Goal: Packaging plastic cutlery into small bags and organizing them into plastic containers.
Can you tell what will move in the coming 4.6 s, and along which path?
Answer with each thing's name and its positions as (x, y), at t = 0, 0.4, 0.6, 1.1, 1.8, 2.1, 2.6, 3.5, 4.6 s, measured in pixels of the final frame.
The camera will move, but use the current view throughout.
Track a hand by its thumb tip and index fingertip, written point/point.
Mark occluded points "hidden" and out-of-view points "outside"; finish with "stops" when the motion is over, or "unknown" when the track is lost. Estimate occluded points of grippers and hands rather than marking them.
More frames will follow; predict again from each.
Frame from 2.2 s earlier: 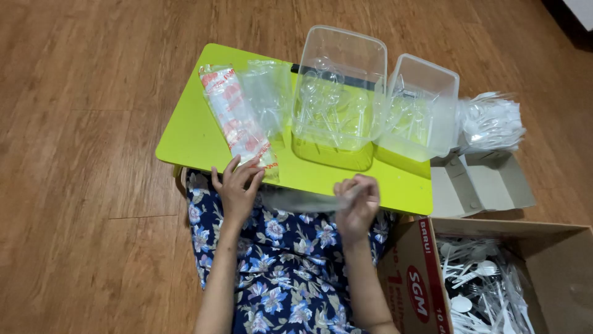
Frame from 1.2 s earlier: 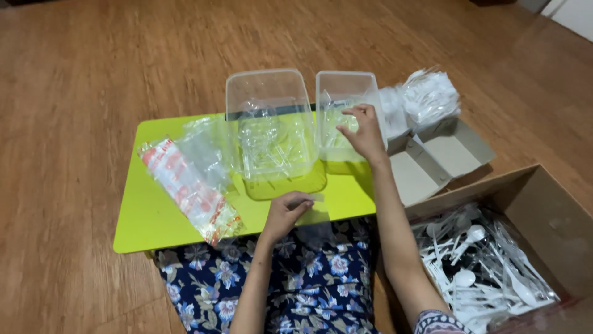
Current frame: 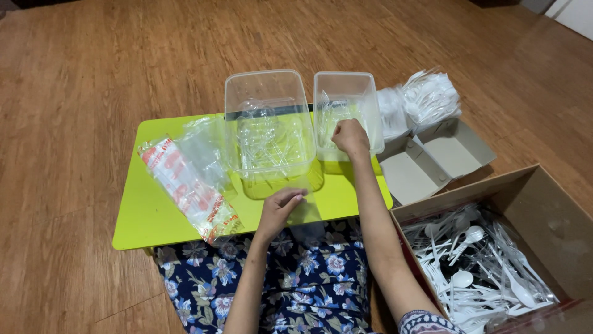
small clear plastic bag: (304, 219) (304, 222) (302, 221) (306, 227) (295, 231) stops
clear plastic fork: hidden (345, 121) (348, 121) (350, 156) (331, 186) (331, 188) (329, 182) stops
left hand: (304, 197)/(308, 192) (298, 201)/(301, 178) (294, 202)/(293, 172) (300, 196)/(303, 187) (306, 200)/(302, 195) (308, 203)/(306, 197) (310, 204)/(306, 199) (311, 205)/(305, 202) (310, 209)/(300, 207)
right hand: (337, 137)/(334, 138) (345, 120)/(346, 119) (349, 117)/(352, 116) (359, 146)/(366, 146) (349, 171)/(345, 177) (355, 173)/(349, 178) (338, 173)/(365, 163) (339, 173)/(351, 159) (343, 174)/(350, 166)

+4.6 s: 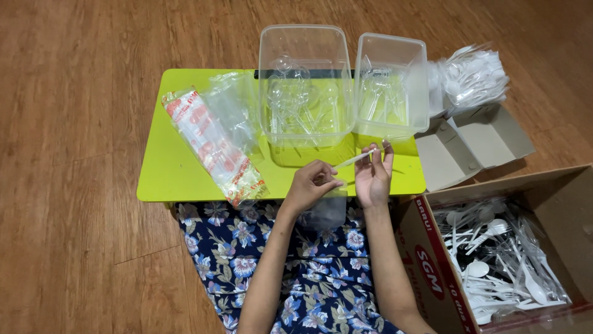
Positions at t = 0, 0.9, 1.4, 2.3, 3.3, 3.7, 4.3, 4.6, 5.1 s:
small clear plastic bag: (326, 206) (328, 204) (327, 202) (317, 204) (315, 203) (316, 203) (315, 203) (312, 210) (310, 218)
clear plastic fork: (359, 157) (342, 169) (339, 178) (334, 183) (331, 181) (331, 183) (330, 180) (324, 194) (323, 207)
clear plastic spoon: hidden hidden hidden hidden hidden (293, 100) (312, 68) (343, 139) (349, 155)
left hand: (340, 184)/(331, 181) (335, 178)/(330, 166) (336, 175)/(328, 163) (337, 173)/(333, 162) (330, 170)/(327, 163) (332, 169)/(328, 160) (328, 169)/(330, 164) (330, 168)/(330, 157) (334, 170)/(331, 167)
right hand: (378, 151)/(386, 143) (341, 163)/(371, 130) (344, 157)/(338, 159) (339, 159)/(339, 162) (289, 106)/(286, 95) (291, 111)/(293, 106) (309, 90)/(320, 50) (323, 154)/(331, 146) (334, 159)/(345, 152)

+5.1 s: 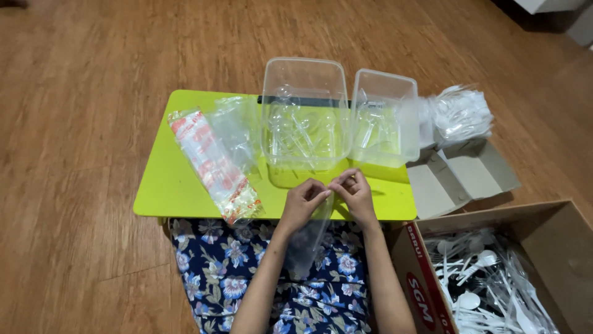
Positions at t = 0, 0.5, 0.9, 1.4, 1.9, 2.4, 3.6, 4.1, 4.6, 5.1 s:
small clear plastic bag: (307, 239) (310, 237) (313, 236) (314, 231) (312, 232) (315, 235) (315, 232) (275, 202) (232, 115) (234, 134)
clear plastic fork: (320, 228) (320, 228) (325, 227) (327, 223) (325, 224) (321, 229) (320, 229) (279, 200) hidden hidden
clear plastic spoon: (347, 179) (359, 172) (361, 171) (362, 173) (348, 182) (315, 213) (311, 228) (271, 200) hidden hidden
left hand: (331, 193)/(328, 190) (334, 195)/(329, 191) (333, 195)/(329, 188) (333, 195)/(332, 193) (333, 198)/(334, 191) (331, 189)/(330, 178) (329, 197)/(329, 178) (275, 170)/(267, 145) (236, 105)/(232, 102) (248, 166)/(252, 159)
right hand: (332, 182)/(342, 177) (335, 182)/(344, 177) (332, 183)/(337, 184) (375, 170)/(359, 160) (358, 173)/(373, 155) (334, 182)/(325, 181) (343, 178)/(337, 180) (329, 183)/(328, 185) (270, 212)/(271, 205) (250, 215)/(254, 205)

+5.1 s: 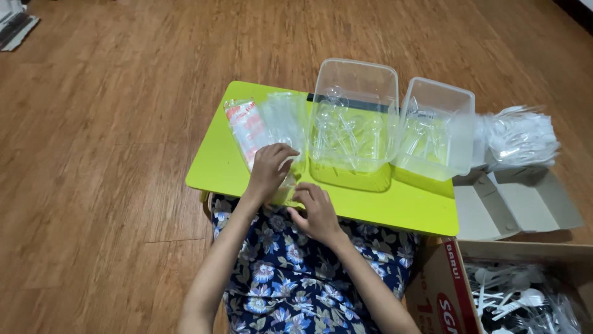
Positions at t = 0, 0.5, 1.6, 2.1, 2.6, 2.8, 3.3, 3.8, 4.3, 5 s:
small clear plastic bag: hidden hidden hidden hidden hidden hidden (281, 213) (285, 227) (339, 218) (368, 220)
left hand: (292, 161)/(298, 155) (277, 186)/(277, 175) (283, 207)/(284, 201) (284, 222)/(283, 195) (283, 217)/(286, 194) (284, 218)/(282, 189) (283, 224)/(281, 190) (280, 209)/(288, 197) (304, 222)/(301, 191) (376, 193)/(370, 190)
right hand: (288, 208)/(293, 199) (277, 200)/(278, 197) (281, 208)/(275, 186) (275, 210)/(278, 206) (282, 210)/(283, 208) (285, 209)/(287, 201) (285, 208)/(286, 204) (298, 214)/(289, 219) (352, 192)/(353, 189) (435, 134)/(443, 126)

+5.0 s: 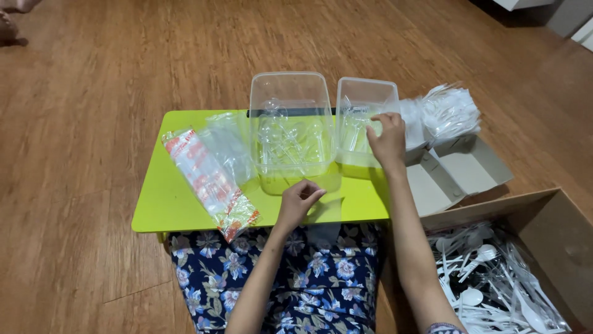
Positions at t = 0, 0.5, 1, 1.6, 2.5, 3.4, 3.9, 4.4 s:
left hand: (327, 193)/(321, 192) (316, 195)/(311, 187) (305, 190)/(307, 170) (313, 188)/(314, 184) stops
right hand: (368, 127)/(373, 119) (348, 141)/(354, 131) (349, 138)/(363, 132) (369, 124)/(372, 117) (368, 139)/(358, 127) (363, 128)/(373, 122) (371, 130)/(370, 112) (354, 138)/(346, 140)

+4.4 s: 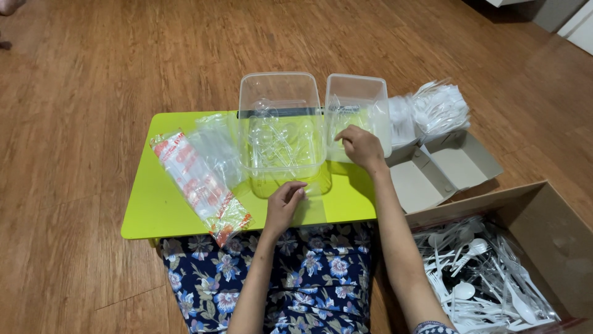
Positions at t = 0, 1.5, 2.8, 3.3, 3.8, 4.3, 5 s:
clear plastic fork: (339, 137) (342, 162) (324, 177) (318, 190) (315, 204) (316, 201) (311, 196)
left hand: (303, 190)/(308, 184) (316, 201)/(311, 194) (315, 197)/(312, 189) (314, 198)/(310, 186) (308, 197)/(303, 189) (314, 202)/(309, 192) (309, 191)/(307, 192)
right hand: (345, 139)/(336, 142) (325, 180)/(317, 181) (315, 186)/(309, 176) (314, 187)/(315, 167) (410, 254)/(412, 234) outside/(519, 311) (287, 141)/(281, 124)

